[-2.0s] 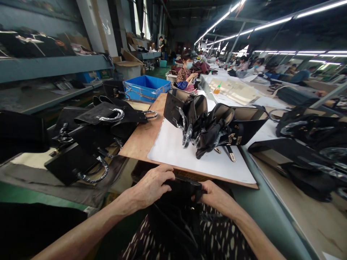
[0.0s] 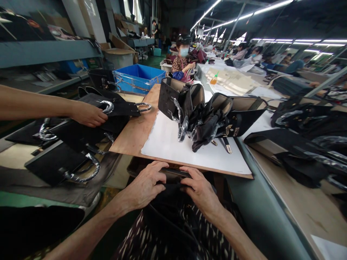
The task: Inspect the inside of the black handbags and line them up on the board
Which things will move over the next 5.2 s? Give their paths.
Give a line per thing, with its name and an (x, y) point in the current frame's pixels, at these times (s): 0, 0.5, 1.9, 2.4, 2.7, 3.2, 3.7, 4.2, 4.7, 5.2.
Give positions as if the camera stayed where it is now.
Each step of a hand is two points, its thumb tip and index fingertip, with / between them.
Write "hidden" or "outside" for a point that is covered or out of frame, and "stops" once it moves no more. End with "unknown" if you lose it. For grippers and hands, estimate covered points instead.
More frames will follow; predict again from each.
black handbag: (171, 202) (171, 203) (172, 197) (171, 197) (171, 196) (168, 197) (164, 197) (160, 199) stops
left hand: (162, 187)/(165, 191) (163, 187)/(165, 191) (160, 173)/(157, 177) (158, 172)/(157, 176) (159, 172)/(157, 177) (156, 172)/(156, 176) (158, 178)/(155, 175) (150, 179)/(154, 174) (153, 173)/(154, 175) (153, 172)/(151, 181)
right hand: (185, 186)/(178, 186) (184, 184)/(178, 180) (187, 173)/(184, 172) (182, 175)/(180, 172) (183, 173)/(181, 175) (181, 173)/(179, 175) (170, 172)/(171, 177) (170, 173)/(172, 177) (171, 172)/(170, 177) (161, 172)/(162, 176)

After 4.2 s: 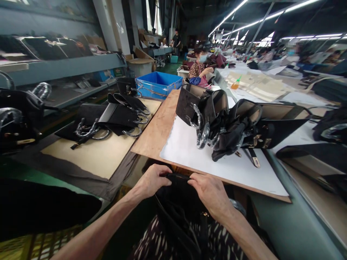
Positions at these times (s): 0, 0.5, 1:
left hand: (170, 184)/(174, 179) (173, 178)/(174, 181) (173, 177)/(171, 186)
right hand: (190, 180)/(191, 185) (191, 180)/(190, 185) (181, 178)/(181, 183)

